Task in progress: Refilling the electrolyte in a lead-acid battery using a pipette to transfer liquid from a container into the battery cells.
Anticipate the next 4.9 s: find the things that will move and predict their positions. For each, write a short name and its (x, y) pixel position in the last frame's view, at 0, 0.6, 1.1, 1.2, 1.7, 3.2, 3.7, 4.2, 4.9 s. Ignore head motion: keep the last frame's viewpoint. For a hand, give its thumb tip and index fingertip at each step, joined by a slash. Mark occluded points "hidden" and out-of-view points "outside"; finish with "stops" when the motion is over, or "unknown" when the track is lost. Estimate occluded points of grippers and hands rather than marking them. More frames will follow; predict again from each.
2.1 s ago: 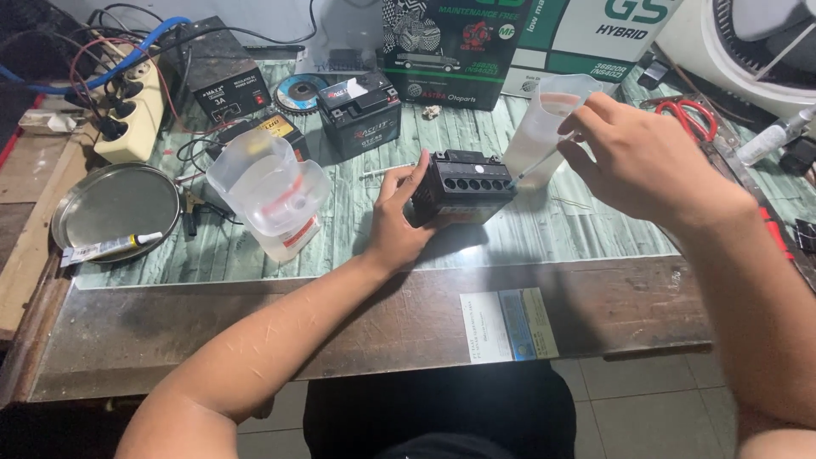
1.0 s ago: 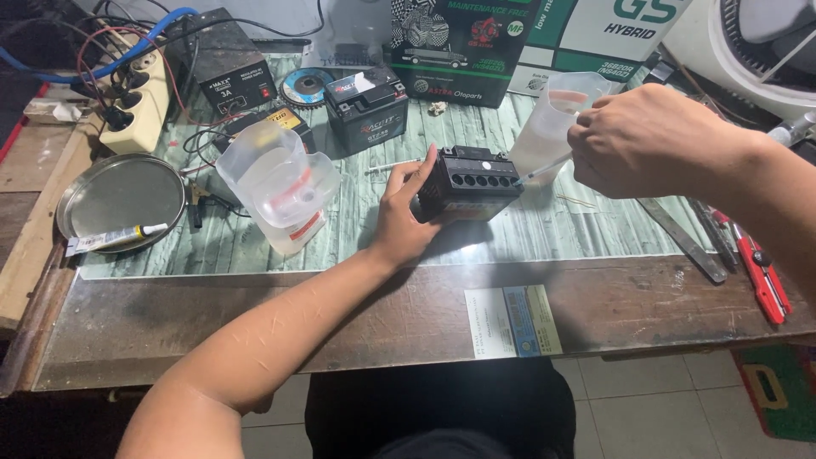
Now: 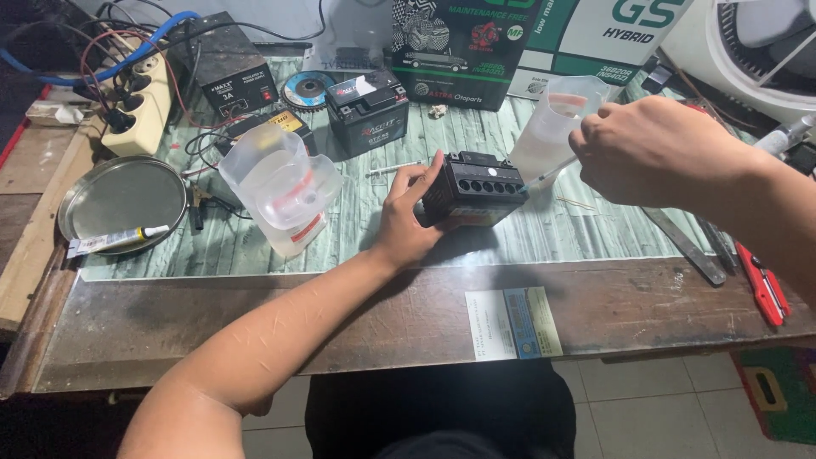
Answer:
black battery with six open cells: (473, 189) (478, 195) (481, 196) (481, 198) (485, 202) stops
thin syringe pipette with blue tip: (558, 168) (562, 174) (564, 176) (565, 176) (573, 178) (556, 199) (552, 202) (585, 181) (579, 198)
left hand: (465, 217)/(437, 154) (456, 217)/(445, 159) (459, 222)/(447, 161) (464, 224)/(448, 163) (469, 230)/(454, 166) (475, 231)/(464, 168) (476, 231)/(464, 169) (477, 232)/(465, 169) (470, 228)/(462, 175)
right hand: (593, 152)/(613, 154) (592, 151)/(628, 163) (599, 146)/(633, 160) (597, 143)/(637, 159) (603, 151)/(652, 158) (650, 161)/(628, 161) (655, 160)/(631, 156) (617, 158)/(615, 157) (608, 198)/(635, 200)

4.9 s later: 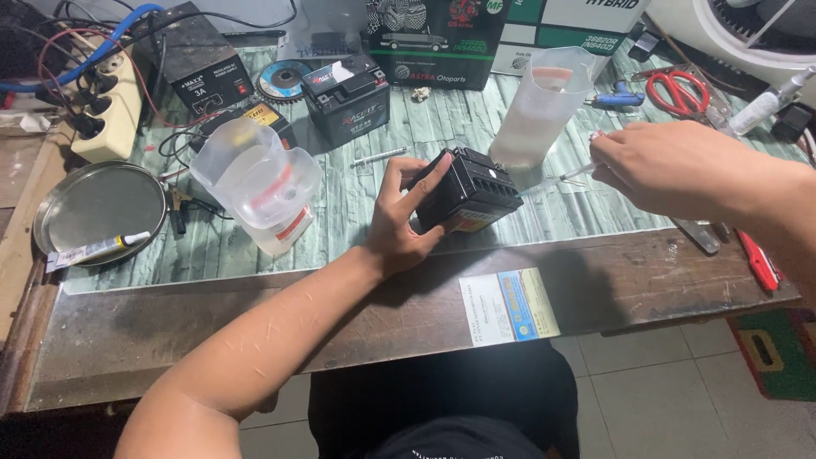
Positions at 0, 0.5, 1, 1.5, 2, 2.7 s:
thin syringe pipette with blue tip: (567, 176) (571, 181) (567, 181) (563, 196) stops
right hand: (596, 174)/(624, 174) (608, 193)/(629, 174) (605, 172)/(634, 172) (634, 184)/(629, 186) (653, 172)/(626, 178) (611, 193)/(637, 161)

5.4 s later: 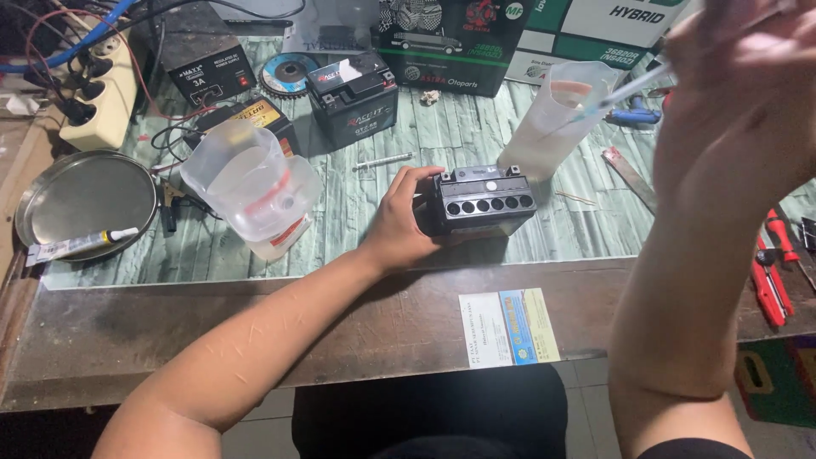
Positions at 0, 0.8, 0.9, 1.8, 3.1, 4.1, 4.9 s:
black battery with six open cells: (482, 201) (479, 203) (481, 203) (462, 214) (472, 220) stops
thin syringe pipette with blue tip: (637, 87) (508, 176) (509, 174) (457, 188) hidden (466, 197) hidden
left hand: (464, 239)/(443, 171) (455, 238)/(442, 174) (452, 238)/(441, 174) (466, 238)/(435, 162) (486, 173)/(479, 166) (481, 155)/(475, 158) (490, 157)/(477, 155)
right hand: (813, 17)/(771, 28) (542, 156)/(580, 140) (542, 156)/(580, 139) (454, 190)/(467, 160) (456, 208)/(460, 197) (458, 213)/(469, 197) (476, 193)/(479, 191)

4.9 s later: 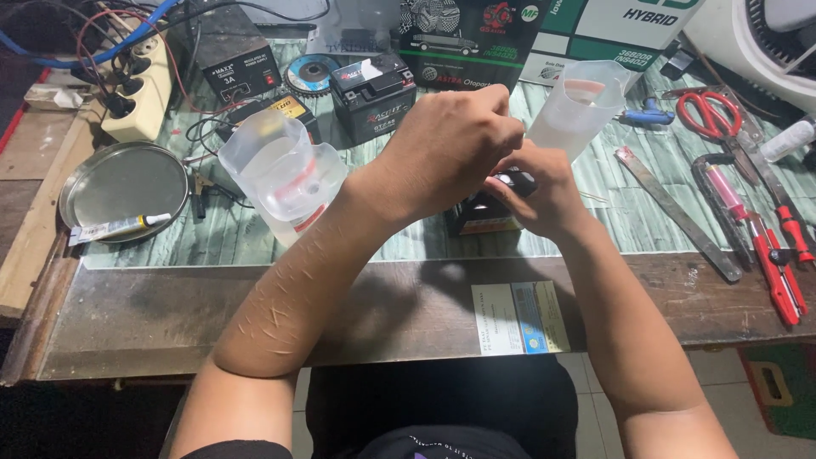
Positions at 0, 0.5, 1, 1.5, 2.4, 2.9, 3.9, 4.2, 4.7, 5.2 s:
left hand: (503, 144)/(491, 141) (496, 151)/(490, 145) (499, 148)/(489, 141) (496, 148)/(493, 132) (499, 138)/(498, 122) (516, 127)/(498, 130) (523, 130)/(517, 111) (526, 135)/(519, 113) (541, 129)/(525, 113) (600, 156)/(634, 109)
right hand: (489, 181)/(492, 179) (481, 180)/(487, 175) (478, 181)/(485, 178) (477, 181)/(485, 179) (505, 166)/(503, 141) (506, 156)/(485, 123) (509, 158)/(491, 140) (509, 162)/(489, 149) (511, 162)/(496, 156) (676, 134)/(510, 220)

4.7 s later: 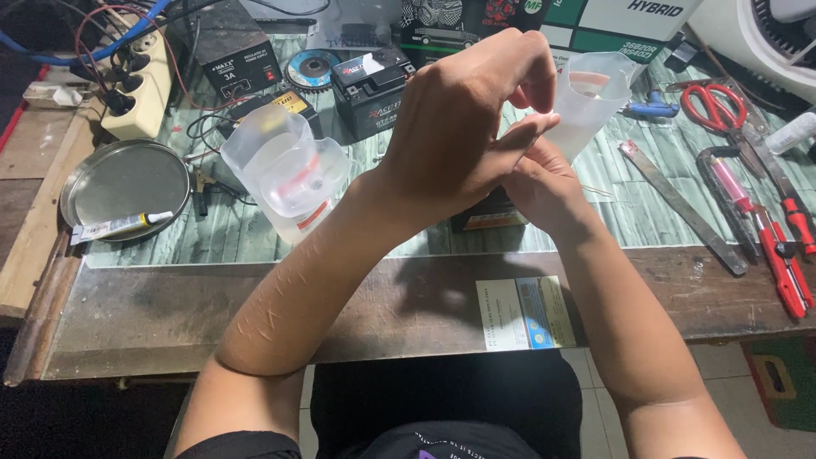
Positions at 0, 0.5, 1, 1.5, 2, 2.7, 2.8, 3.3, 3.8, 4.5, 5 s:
black battery with six open cells: (488, 209) (488, 209) (488, 209) (488, 209) (488, 209) (488, 209) (488, 209) (488, 209) (488, 209) (491, 190) (484, 190)
thin syringe pipette with blue tip: hidden (584, 137) (730, 11) (675, 45) (575, 139) (557, 149) (557, 149) (517, 150) (517, 165) (525, 163) (536, 152)
left hand: (550, 120)/(535, 104) (616, 144)/(651, 96) (446, 9)/outside outside (522, 60)/(506, 16) (526, 176)/(507, 139) (524, 178)/(505, 139) (522, 159)/(511, 132) (523, 211)/(521, 109) (490, 220)/(471, 159) (506, 222)/(461, 155)
right hand: (517, 156)/(502, 150) (693, 121)/(520, 212) outside/(746, 18) outside (604, 138)/(593, 113) (590, 134)/(586, 117) (592, 134)/(587, 116) (523, 160)/(499, 152) (530, 157)/(519, 150) (541, 141)/(533, 143) (570, 133)/(542, 111)

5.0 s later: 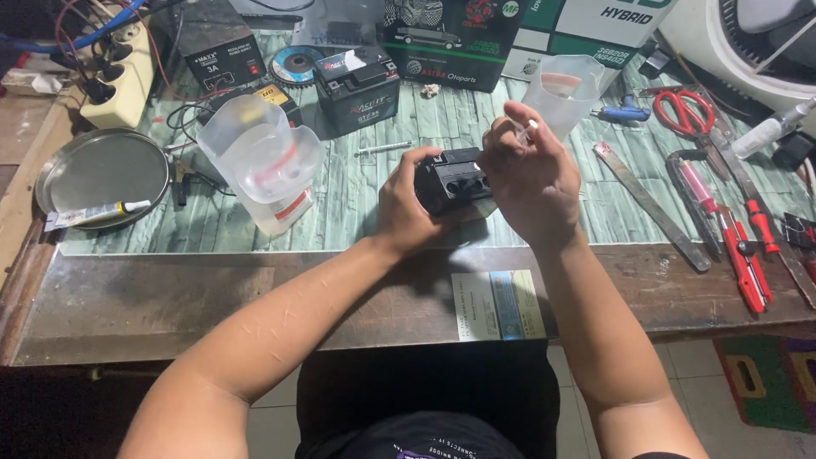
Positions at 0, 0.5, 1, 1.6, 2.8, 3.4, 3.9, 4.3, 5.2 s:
black battery with six open cells: (456, 182) (456, 190) (451, 180) (450, 181) (468, 195) (478, 208) (482, 212) (481, 209) (474, 210)
thin syringe pipette with blue tip: (506, 147) (505, 154) (491, 190) (491, 185) (504, 227) (518, 260) (518, 267) (527, 265) (514, 255)
left hand: (480, 216)/(437, 150) (470, 222)/(439, 170) (471, 215)/(437, 164) (469, 210)/(434, 162) (488, 243)/(454, 183) (480, 218)/(492, 206) (489, 224)/(500, 209) (485, 211)/(495, 208) (480, 213)/(488, 203)
right hand: (538, 129)/(511, 107) (519, 143)/(501, 152) (527, 185)/(513, 191) (530, 179)/(514, 182) (561, 219)/(554, 236) (545, 282)/(554, 275) (548, 295)/(540, 271) (553, 284)/(564, 292) (541, 272)/(531, 253)

